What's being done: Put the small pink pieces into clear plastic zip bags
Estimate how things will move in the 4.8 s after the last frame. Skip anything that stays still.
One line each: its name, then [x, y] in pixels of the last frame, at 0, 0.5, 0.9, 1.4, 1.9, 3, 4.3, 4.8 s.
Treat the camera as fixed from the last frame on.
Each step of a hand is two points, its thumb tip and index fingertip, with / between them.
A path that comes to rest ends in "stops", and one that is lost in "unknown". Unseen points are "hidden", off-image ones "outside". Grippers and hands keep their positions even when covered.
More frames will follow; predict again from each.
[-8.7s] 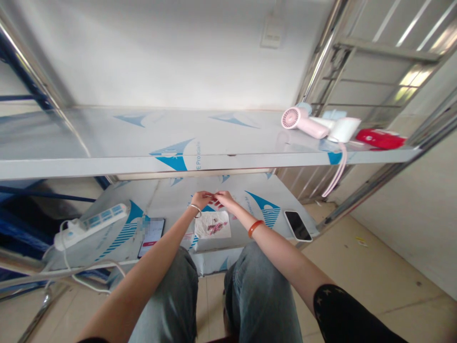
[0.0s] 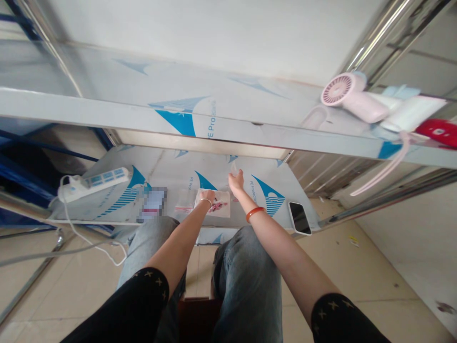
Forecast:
small clear zip bag: [234, 169] [233, 171] [221, 189] [210, 195] [211, 187] [218, 176] [219, 175] [217, 179]
right hand: [231, 174]/[239, 168] [230, 176]/[236, 170] [221, 190]/[222, 192] [215, 198]/[214, 198] [217, 195]/[216, 195] [218, 189]/[218, 191] [217, 189]/[217, 190] [213, 187]/[212, 188]

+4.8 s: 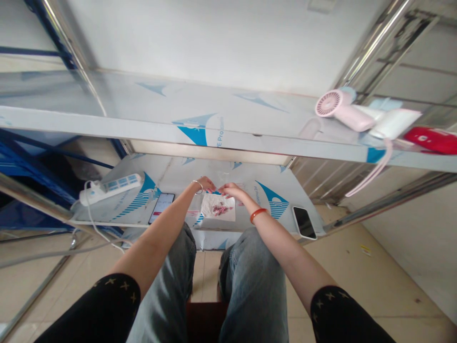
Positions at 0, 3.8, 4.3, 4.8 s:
small clear zip bag: [222, 184] [191, 203] [193, 207] [193, 207]
left hand: [215, 191]/[215, 192] [196, 198]/[191, 200] [206, 196]/[202, 196] [211, 189]/[207, 192]

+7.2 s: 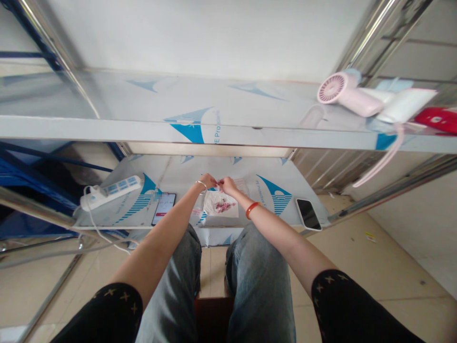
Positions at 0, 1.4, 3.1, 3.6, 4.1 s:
small clear zip bag: [218, 184] [219, 178] [221, 178] [224, 175] [229, 174]
left hand: [215, 186]/[217, 185] [218, 175]/[220, 178] [221, 175]/[221, 177] [223, 172]/[226, 173] [225, 169]/[226, 172]
right hand: [218, 185]/[218, 188] [220, 170]/[218, 176] [224, 172]/[221, 176] [227, 169]/[225, 170] [230, 170]/[229, 172]

